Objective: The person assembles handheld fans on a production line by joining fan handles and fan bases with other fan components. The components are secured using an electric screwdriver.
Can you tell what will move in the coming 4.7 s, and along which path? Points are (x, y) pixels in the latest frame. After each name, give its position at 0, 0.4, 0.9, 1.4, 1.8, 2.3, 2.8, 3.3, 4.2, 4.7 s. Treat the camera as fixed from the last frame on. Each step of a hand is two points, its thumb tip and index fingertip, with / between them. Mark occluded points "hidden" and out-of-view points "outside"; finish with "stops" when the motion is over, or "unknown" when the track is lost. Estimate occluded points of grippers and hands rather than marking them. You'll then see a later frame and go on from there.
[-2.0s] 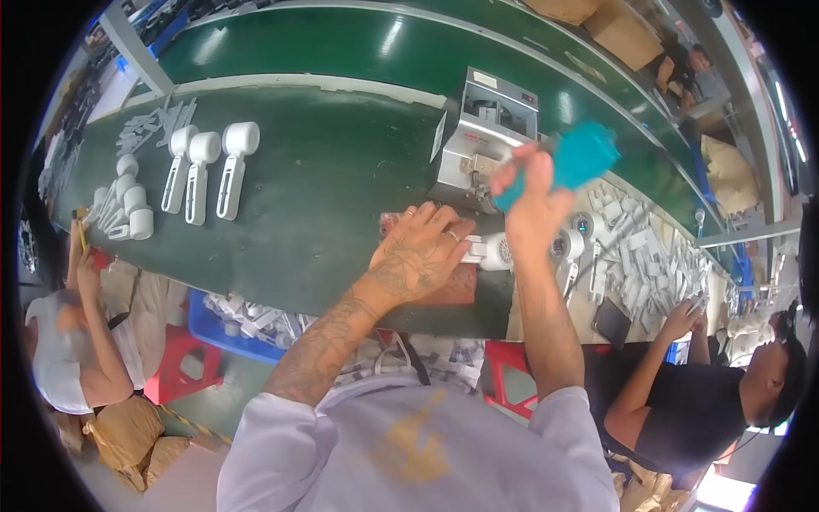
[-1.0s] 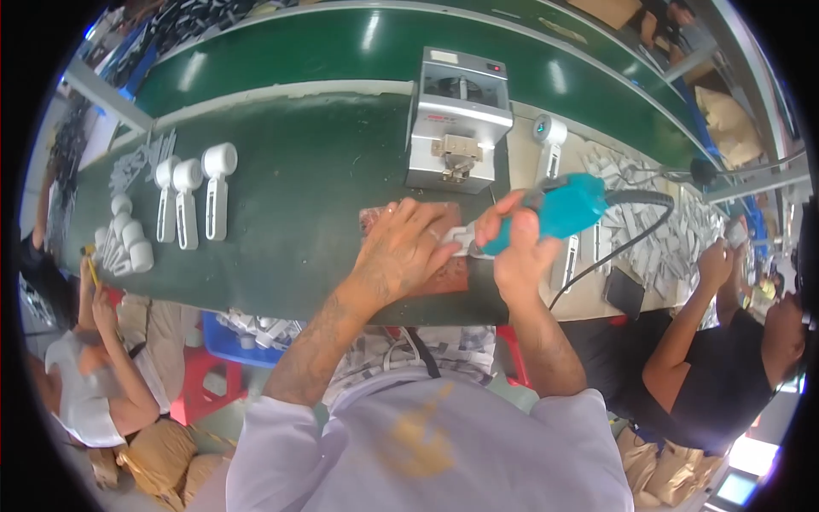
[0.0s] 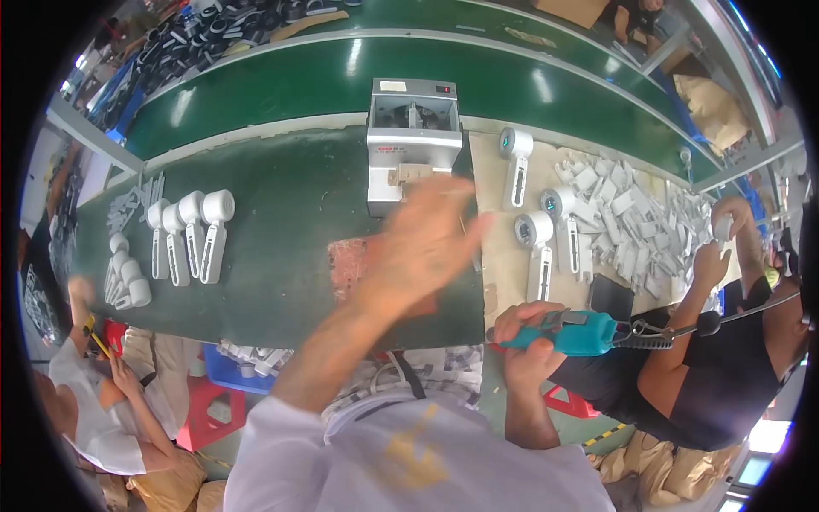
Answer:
teal electric screwdriver: (563, 334) (573, 349) (573, 295) (449, 137) (474, 171) (466, 197) (474, 164) (459, 146) (487, 224) (559, 313)
white handheld fan: (516, 164) (500, 153) (417, 267) (414, 265) (416, 260) (414, 262) (413, 259) (415, 258) (421, 257) (412, 278)
left hand: (482, 220)/(471, 189) (516, 172)/(496, 159) (406, 275)/(405, 256) (414, 274)/(411, 244) (416, 275)/(411, 243) (416, 277)/(408, 246) (414, 271)/(406, 241) (399, 263)/(406, 240) (407, 266)/(416, 242) (397, 296)/(394, 272)
right hand: (545, 353)/(526, 306) (551, 368)/(536, 323) (565, 314)/(525, 264) (414, 133)/(412, 138) (431, 165)/(426, 166) (434, 194)/(428, 199) (438, 155)/(430, 157) (418, 140)/(413, 152) (445, 231)/(442, 230) (546, 330)/(514, 288)

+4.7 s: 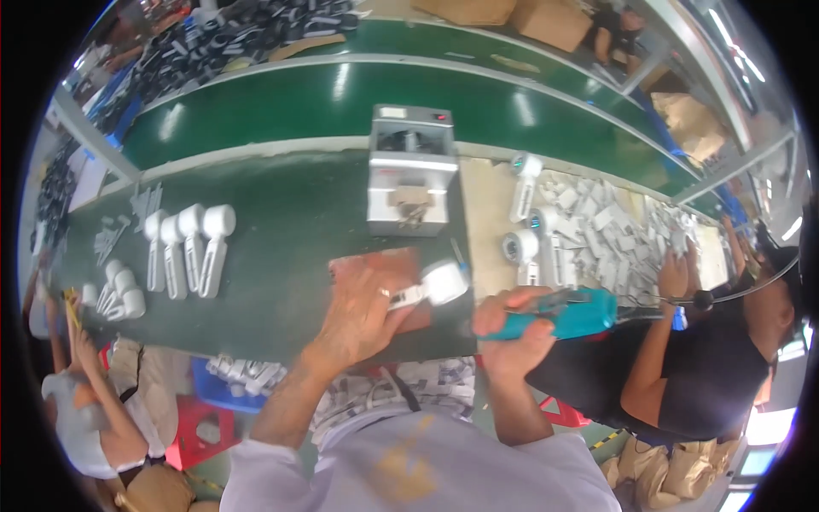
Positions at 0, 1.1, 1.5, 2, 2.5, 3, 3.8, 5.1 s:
teal electric screwdriver: (557, 316) (517, 317) (531, 320) (559, 361) (568, 357) (522, 206) (484, 198) (461, 163)
white handheld fan: (420, 291) (279, 255) (270, 250) (225, 246) stops
white handheld fan: (525, 262) (525, 262) (525, 262) (525, 262) (517, 279) (422, 279) (414, 272) (413, 274)
left hand: (406, 307)/(404, 284) (286, 273)/(264, 258) (265, 293)/(253, 298) (493, 292)/(470, 277) (506, 293)/(502, 276) (414, 285)/(415, 265) (417, 283)/(415, 255) (406, 274)/(414, 253)
right hand: (546, 330)/(516, 296) (505, 330)/(486, 300) (513, 332)/(498, 302) (536, 378)/(526, 338) (545, 369)/(534, 335) (509, 209)/(476, 191) (454, 193)/(446, 192) (430, 159)/(426, 163)

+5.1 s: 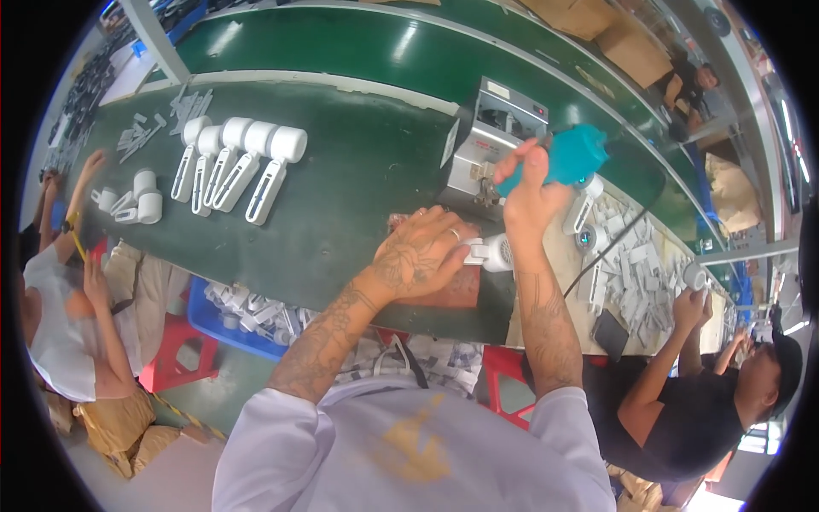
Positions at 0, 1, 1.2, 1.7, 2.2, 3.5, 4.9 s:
teal electric screwdriver: (558, 161) (536, 220) (535, 216) (581, 342) (557, 328) (587, 357) (558, 198)
white handheld fan: (475, 252) (469, 250) (476, 259) (312, 197) (292, 185) (266, 162) (266, 162)
white handheld fan: hidden hidden hidden (565, 258) (565, 258) (548, 275) (473, 247)
left hand: (461, 250)/(474, 231) (458, 251)/(468, 233) (458, 261)/(471, 238) (316, 227)/(302, 196) (284, 225)/(269, 219) (527, 291)/(527, 272) (468, 265)/(471, 232)
right hand: (533, 147)/(521, 149) (506, 222)/(498, 222) (503, 224)/(499, 221) (576, 356)/(550, 318) (552, 346)/(523, 307) (574, 368)/(557, 330) (540, 191)/(522, 184)

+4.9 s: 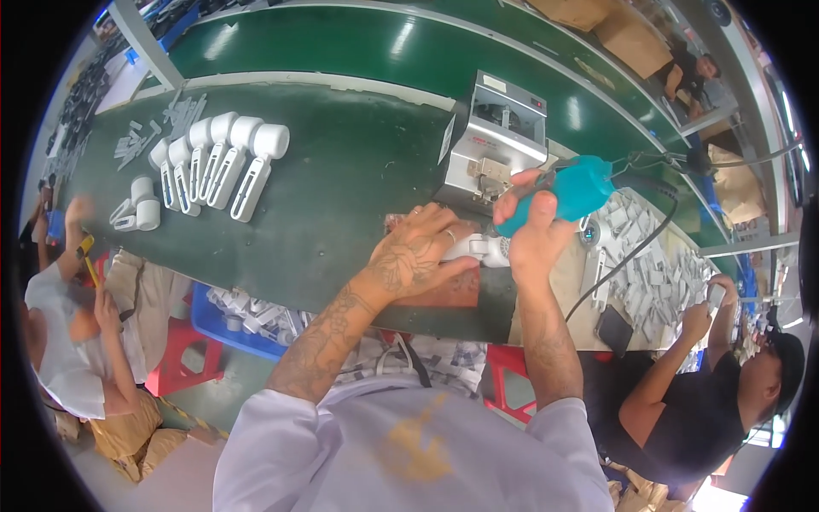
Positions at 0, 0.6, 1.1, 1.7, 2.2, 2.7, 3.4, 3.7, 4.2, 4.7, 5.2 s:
teal electric screwdriver: (561, 196) (548, 197) (559, 160) (570, 223) (563, 229) (601, 321) (589, 346) (591, 359) (586, 315) (590, 266) (571, 245)
white handheld fan: (473, 247) (472, 247) (476, 247) (474, 245) (478, 245) (420, 238) (263, 176) stops
white handheld fan: (592, 192) (592, 192) (592, 192) (592, 192) (592, 192) (592, 192) (596, 196) (581, 186) (497, 252) (475, 256) (472, 265)
left hand: (470, 264)/(471, 230) (472, 263)/(470, 229) (464, 251)/(476, 226) (463, 254)/(471, 228) (467, 253)/(474, 225) (397, 258)/(404, 235) (593, 220)/(583, 197) (587, 202)/(573, 185) (480, 270)/(481, 247) (465, 273)/(465, 252) (467, 276)/(469, 251)
right hand: (541, 188)/(523, 181) (533, 191)/(510, 189) (535, 144)/(520, 143) (548, 218)/(525, 206) (540, 228)/(516, 223) (595, 338)/(549, 291) (577, 363)/(554, 322) (576, 373)/(558, 336) (586, 327)/(556, 291) (594, 291)/(542, 230) (563, 265)/(520, 214)

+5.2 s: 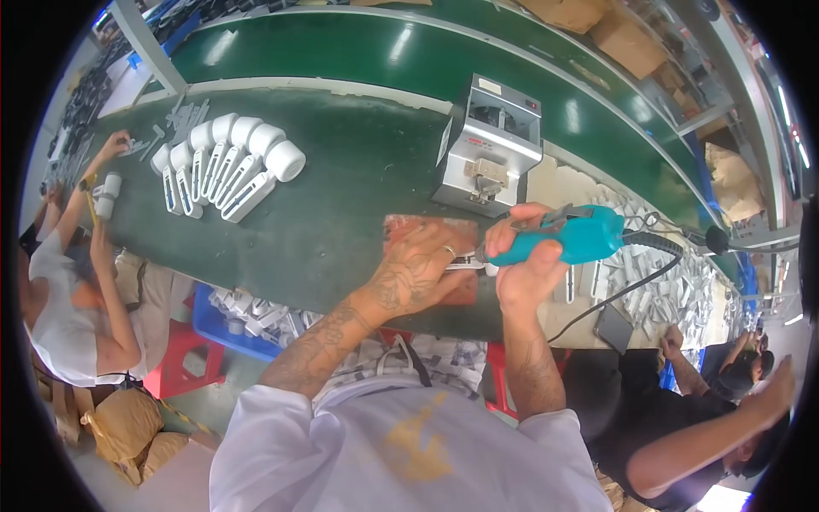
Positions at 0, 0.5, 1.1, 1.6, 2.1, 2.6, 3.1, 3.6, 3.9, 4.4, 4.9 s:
teal electric screwdriver: (563, 238) (562, 238) (566, 241) (554, 148) (562, 186) (546, 200) (544, 195) (553, 157) (573, 201) (556, 231) (546, 246)
left hand: (464, 274)/(466, 249) (465, 275)/(455, 261) (467, 272)/(469, 253) (466, 254)/(472, 237) (466, 255)/(472, 240) (464, 252)/(468, 235) (462, 253)/(461, 235) (466, 256)/(469, 240) (463, 251)/(466, 236) (461, 254)/(461, 241) (462, 270)/(467, 249)
right hand: (555, 256)/(513, 210) (555, 255)/(512, 209) (556, 258)/(514, 208) (534, 138)/(513, 137) (540, 174)/(516, 170) (526, 194)/(506, 194) (531, 191)/(507, 188) (531, 148)/(513, 147) (555, 189)/(522, 183) (538, 233)/(513, 223) (537, 257)/(513, 241)

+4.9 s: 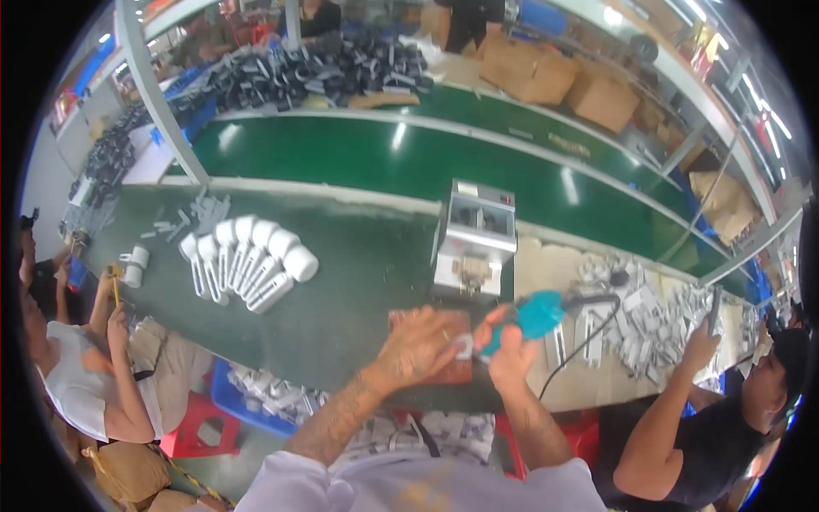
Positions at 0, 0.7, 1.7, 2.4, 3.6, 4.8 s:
teal electric screwdriver: (525, 321) (576, 387) (545, 379) (546, 374) (584, 418) (539, 317)
white handheld fan: (463, 346) (372, 316) (325, 301) (320, 298) (280, 258) (280, 258)
white handheld fan: (555, 339) (555, 339) (555, 339) (555, 339) (551, 319) (462, 346)
left hand: (458, 350)/(461, 331) (365, 334)/(357, 318) (325, 315)/(313, 303) (308, 336)/(287, 317) (564, 350)/(560, 336) (460, 353)/(457, 334)
right hand: (515, 332)/(497, 321) (583, 401)/(546, 373) (545, 394)/(516, 364) (554, 384)/(521, 358) (569, 427)/(559, 395) (528, 335)/(498, 294)

